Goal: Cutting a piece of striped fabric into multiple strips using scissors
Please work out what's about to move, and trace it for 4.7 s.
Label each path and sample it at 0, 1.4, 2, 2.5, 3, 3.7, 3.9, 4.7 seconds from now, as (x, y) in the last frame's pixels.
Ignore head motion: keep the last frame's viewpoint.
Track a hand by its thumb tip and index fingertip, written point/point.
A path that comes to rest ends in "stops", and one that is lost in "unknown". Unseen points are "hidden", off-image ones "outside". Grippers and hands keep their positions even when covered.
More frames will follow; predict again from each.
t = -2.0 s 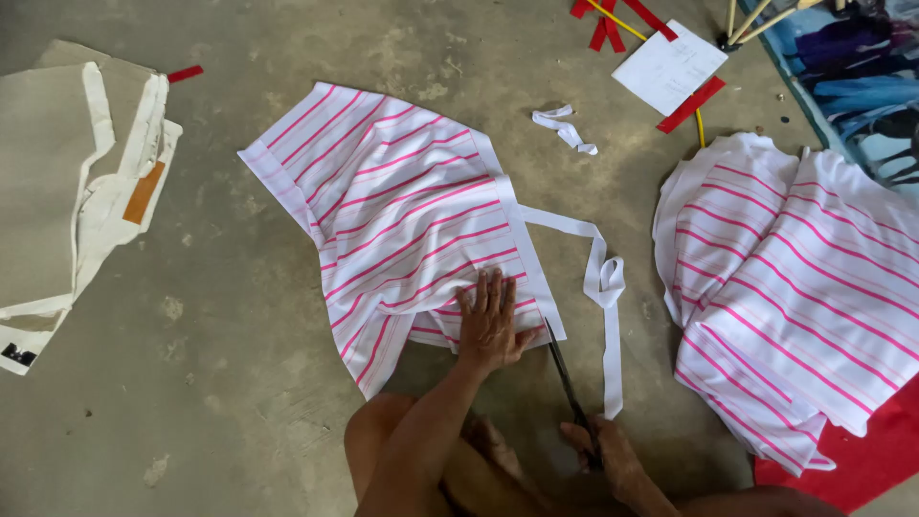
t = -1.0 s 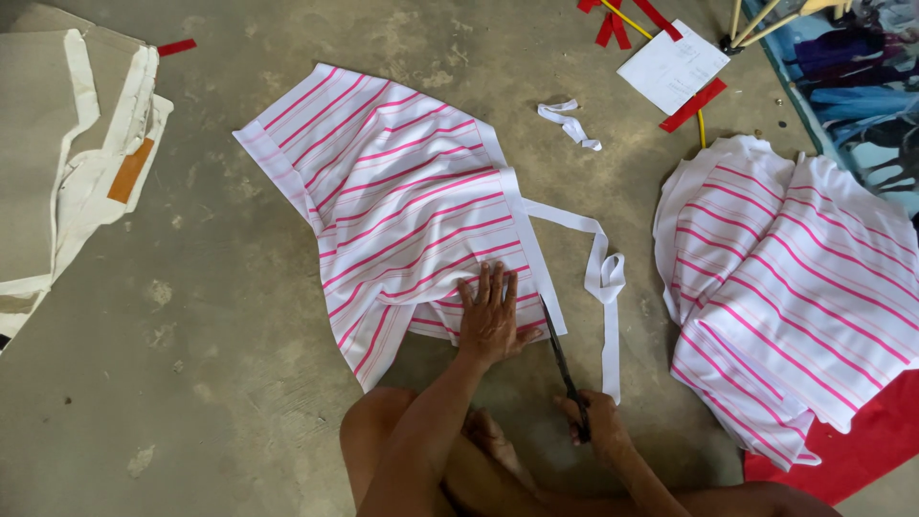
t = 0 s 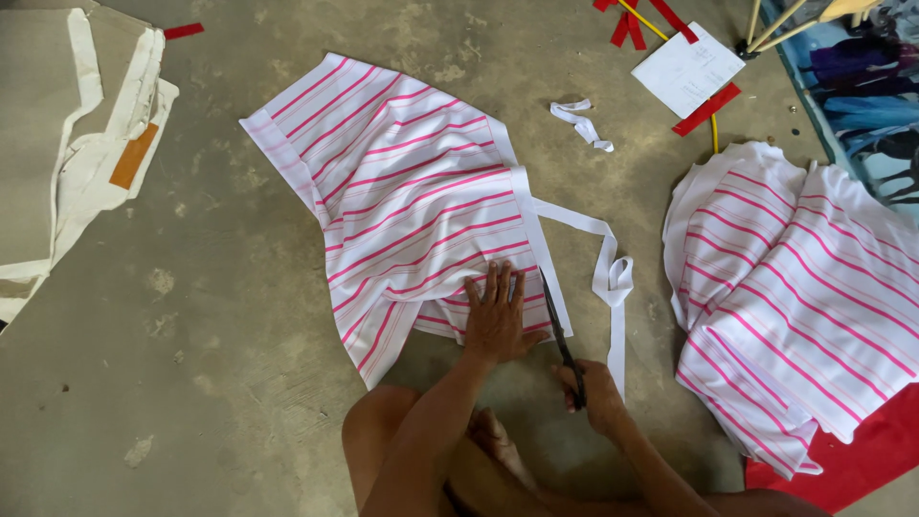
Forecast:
pink-striped white fabric piece: (409, 218) (412, 217) (412, 216) (411, 217) (411, 218) (410, 218) (410, 218) (421, 241)
black scissors: (561, 342) (549, 294) (543, 280) (536, 257) (534, 249) (587, 273) (596, 252) (594, 258)
left hand: (552, 332)/(521, 273) (549, 341)/(524, 276) (544, 341)/(523, 276) (545, 341)/(523, 277) (544, 341)/(523, 279) (546, 333)/(521, 276) (522, 293)/(505, 254) (500, 323)/(501, 317)
right hand: (553, 369)/(568, 390) (539, 324)/(551, 334) (535, 307)/(544, 321) (529, 282)/(536, 295) (526, 273)/(533, 286) (593, 306)/(600, 310) (596, 292)/(613, 291) (558, 367)/(550, 369)

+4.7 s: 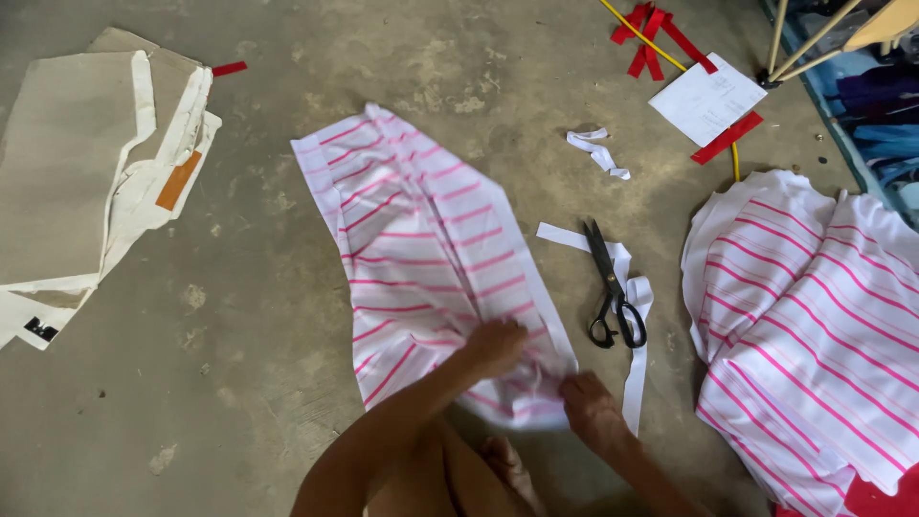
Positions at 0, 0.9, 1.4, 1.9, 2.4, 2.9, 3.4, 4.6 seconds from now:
pink-striped white fabric piece: (438, 266) (440, 291) (461, 281) (458, 285) (457, 303) (465, 301) (457, 302) (458, 288)
left hand: (515, 349)/(516, 343) (515, 266)/(512, 266) (467, 186)/(474, 160) (464, 218)/(470, 206) (475, 217)/(468, 221) (480, 188)/(474, 168) (503, 243)/(488, 206) (581, 360)/(558, 289)
right hand: (573, 397)/(565, 398) (536, 308)/(538, 301) (547, 320)/(539, 309) (547, 321)/(537, 312) (538, 318)/(535, 314) (534, 318)/(544, 306) (549, 316)/(558, 299) (597, 334)/(627, 315)

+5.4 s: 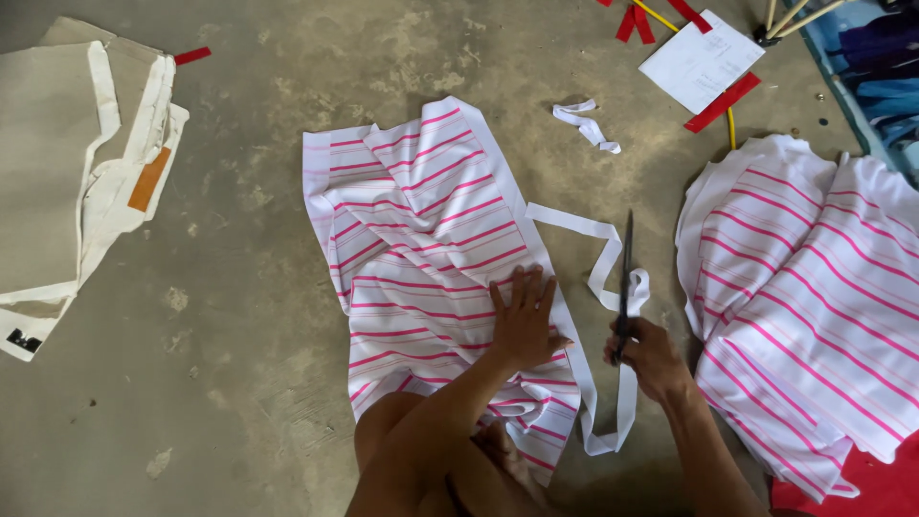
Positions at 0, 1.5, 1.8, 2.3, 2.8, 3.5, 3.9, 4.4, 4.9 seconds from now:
black scissors: (625, 299) (574, 376) (571, 360) (571, 357) (565, 346) (557, 320) (556, 313) (554, 300) (548, 285)
left hand: (571, 344)/(553, 280) (558, 334)/(526, 273) (561, 337)/(525, 272) (561, 340)/(524, 272) (561, 341)/(523, 274) (557, 346)/(527, 274) stops
right hand: (604, 336)/(609, 330) (564, 403)/(580, 423) (563, 388)/(582, 413) (564, 385)/(581, 400) (558, 374)/(573, 389) (552, 352)/(563, 362) (551, 345)/(560, 356) (550, 328)/(559, 338) (545, 311)/(554, 322)

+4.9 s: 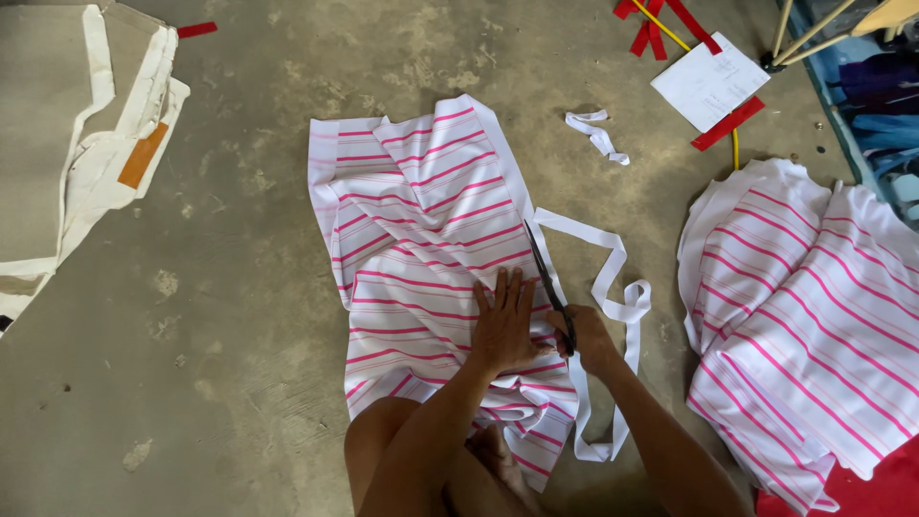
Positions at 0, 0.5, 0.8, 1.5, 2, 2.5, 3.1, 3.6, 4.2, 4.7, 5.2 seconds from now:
pink-striped white fabric piece: (441, 276) (442, 277) (443, 275) (441, 276) (433, 280) (443, 301) stops
black scissors: (550, 290) (546, 277) (543, 273) (555, 291) (547, 238) (576, 327) (564, 384) (548, 357) (539, 329) (537, 324) (532, 301)
left hand: (550, 354)/(533, 280) (553, 353)/(532, 281) (554, 353)/(533, 282) (525, 311)/(522, 282) (508, 299)/(480, 233) (513, 330)/(499, 322) (514, 330)/(487, 249) stops
right hand: (544, 317)/(552, 327) (541, 302)/(549, 314) (542, 302)/(546, 310) (549, 323)/(561, 333) (532, 279)/(553, 268) (570, 369)/(589, 353) (559, 414)/(572, 429) (536, 379)/(550, 394) (530, 355)/(539, 366) (528, 350)/(539, 362) (522, 323)/(532, 339)

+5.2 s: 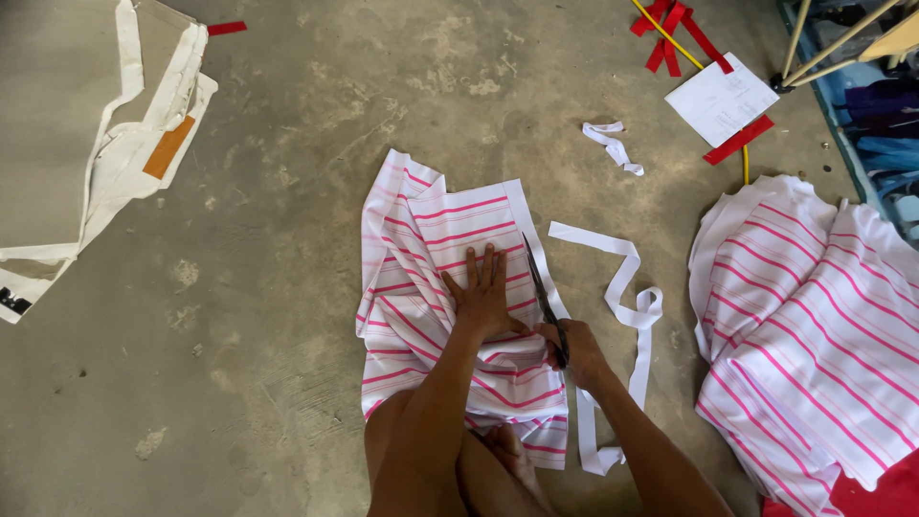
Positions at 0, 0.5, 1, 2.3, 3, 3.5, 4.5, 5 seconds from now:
black scissors: (546, 304) (541, 292) (537, 278) (529, 229) (551, 232) (531, 212) (616, 242) (616, 242)
left hand: (524, 333)/(501, 253) (523, 334)/(502, 254) (522, 334)/(502, 254) (524, 333)/(504, 255) (525, 334)/(504, 255) (523, 334)/(504, 254) (525, 308)/(525, 265) (523, 292)/(521, 290)
right hand: (536, 326)/(544, 342) (533, 317)/(543, 333) (527, 302)/(537, 316) (514, 263)/(527, 274) (526, 261)/(539, 276) (511, 247)/(528, 263) (565, 336)/(579, 302) (583, 308)/(590, 303)

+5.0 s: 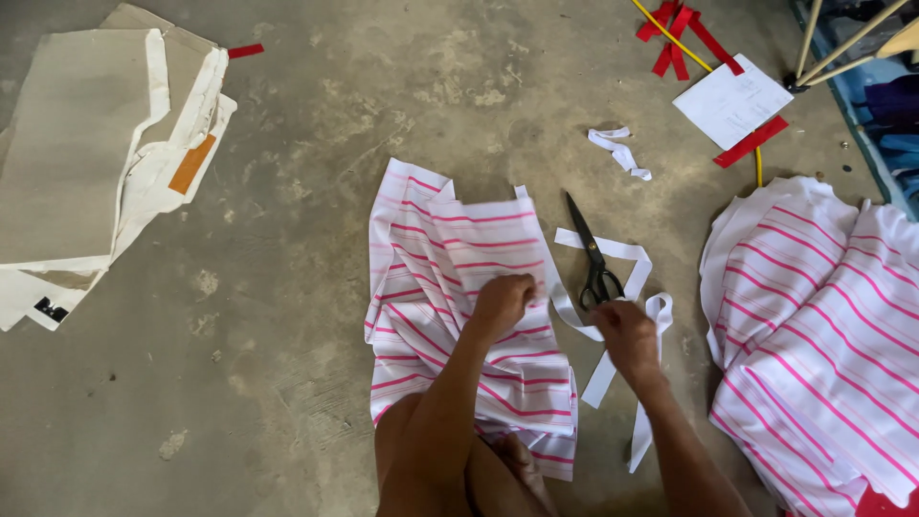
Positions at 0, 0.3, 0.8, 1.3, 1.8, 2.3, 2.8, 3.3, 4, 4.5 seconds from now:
pink-striped white fabric piece: (462, 313) (459, 301) (490, 296) (487, 299) (485, 287) (498, 292) (463, 200) (426, 236) (431, 252) (436, 254)
left hand: (532, 297)/(530, 295) (554, 335)/(552, 332) (504, 325)/(475, 268) (586, 335)/(534, 309) (565, 291)/(552, 266) (419, 255)/(425, 252) (371, 273)/(374, 265) (480, 275)/(476, 237) (500, 343)/(501, 275) (520, 351)/(516, 272)
right hand: (592, 313)/(600, 308) (555, 270)/(550, 275) (618, 283)/(615, 268) (608, 305)/(602, 268) (606, 314)/(599, 254) (588, 233)/(597, 232) (542, 284)/(541, 276) (503, 359)/(503, 355) (570, 317)/(559, 313) (599, 315)/(609, 306)

